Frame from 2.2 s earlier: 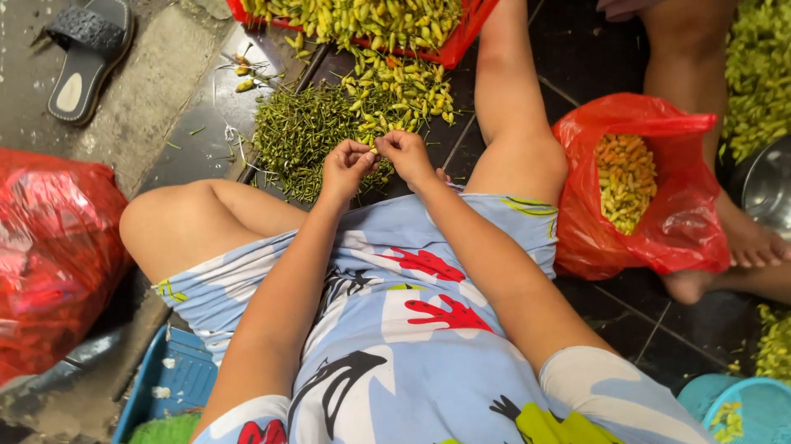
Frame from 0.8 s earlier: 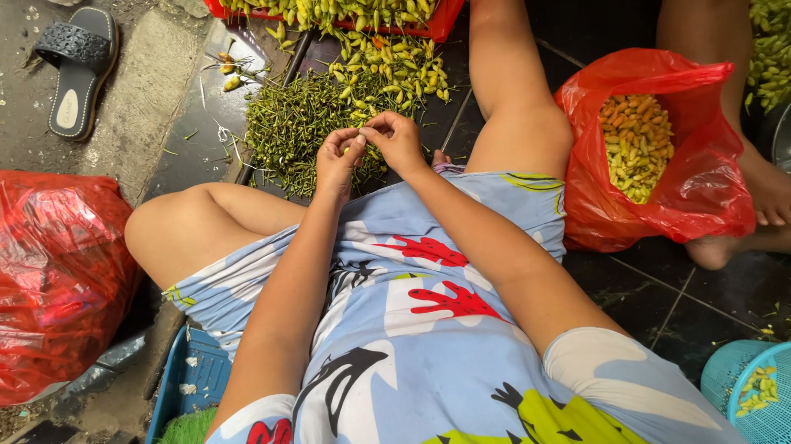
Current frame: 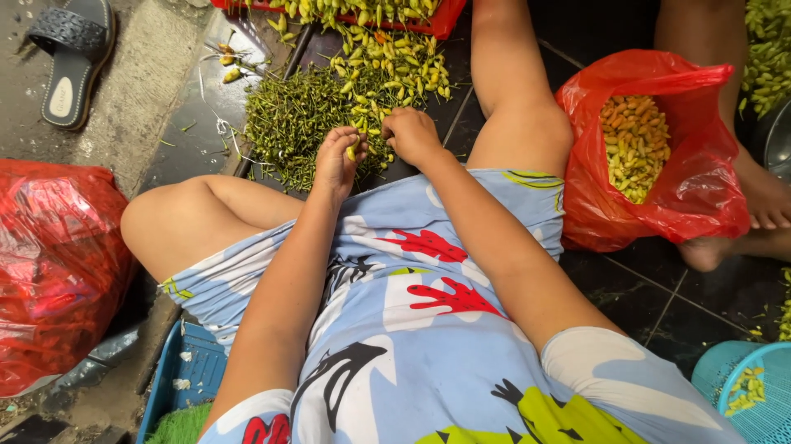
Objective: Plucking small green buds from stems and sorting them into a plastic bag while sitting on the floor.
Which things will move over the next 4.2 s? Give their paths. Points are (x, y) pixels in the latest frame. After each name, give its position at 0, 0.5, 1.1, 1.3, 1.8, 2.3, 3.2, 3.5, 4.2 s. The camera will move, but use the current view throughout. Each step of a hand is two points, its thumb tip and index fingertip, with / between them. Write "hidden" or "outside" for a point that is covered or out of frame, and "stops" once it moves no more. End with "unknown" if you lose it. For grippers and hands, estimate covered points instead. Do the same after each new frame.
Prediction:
handful of small green chili peppers: (351, 152) (348, 144) (347, 148) (348, 148) (347, 140) (344, 150) (320, 134) (324, 139) (335, 139)
left hand: (355, 137)/(352, 130) (367, 138)/(359, 134) (353, 127)/(355, 117) (352, 127)/(352, 124) (365, 134)/(360, 130) (349, 126)/(348, 128) (317, 114)/(317, 113) (320, 115)/(318, 114) (339, 116)/(344, 116)
right hand: (386, 135)/(388, 133) (367, 126)/(366, 128) (411, 100)/(421, 98) (399, 115)/(403, 109) (363, 114)/(361, 121) (391, 117)/(395, 113) (359, 144)/(353, 132) (363, 133)/(359, 123) (365, 126)/(358, 117)

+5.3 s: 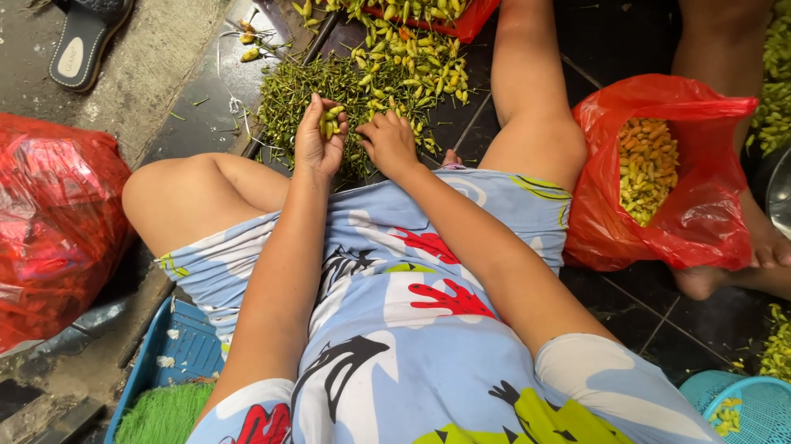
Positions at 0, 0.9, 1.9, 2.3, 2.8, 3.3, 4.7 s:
handful of small green chili peppers: (330, 122) (344, 127) (330, 126) (346, 126) (354, 128) (361, 130) (362, 141)
left hand: (314, 94)/(328, 102) (360, 116)/(361, 116) (330, 97)/(333, 96) (364, 116)/(361, 114) (371, 117)/(368, 125) (390, 131)/(378, 135) (364, 122)/(365, 119)
right hand: (360, 141)/(360, 133) (367, 117)/(369, 109) (353, 165)/(361, 155) (369, 121)/(371, 119) (372, 118)/(375, 120) (402, 99)/(393, 113) (387, 123)/(380, 112)

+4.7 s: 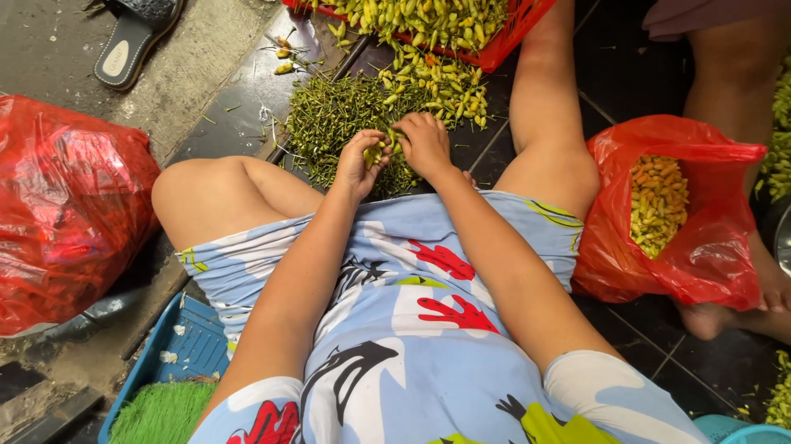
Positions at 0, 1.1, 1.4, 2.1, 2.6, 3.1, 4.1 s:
handful of small green chili peppers: (374, 153) (372, 142) (382, 146) (357, 151) (375, 147) (373, 148) (381, 143)
left hand: (378, 136)/(380, 133) (391, 134)/(388, 133) (380, 129)/(389, 128) (352, 116)/(359, 128) (390, 140)/(389, 137) (367, 130)/(370, 127) (394, 144)/(391, 131)
right hand: (400, 138)/(394, 128) (392, 137)/(401, 116) (408, 115)/(419, 103) (407, 137)/(407, 129) (400, 122)/(398, 129) (398, 143)/(396, 128) (407, 119)/(383, 128)

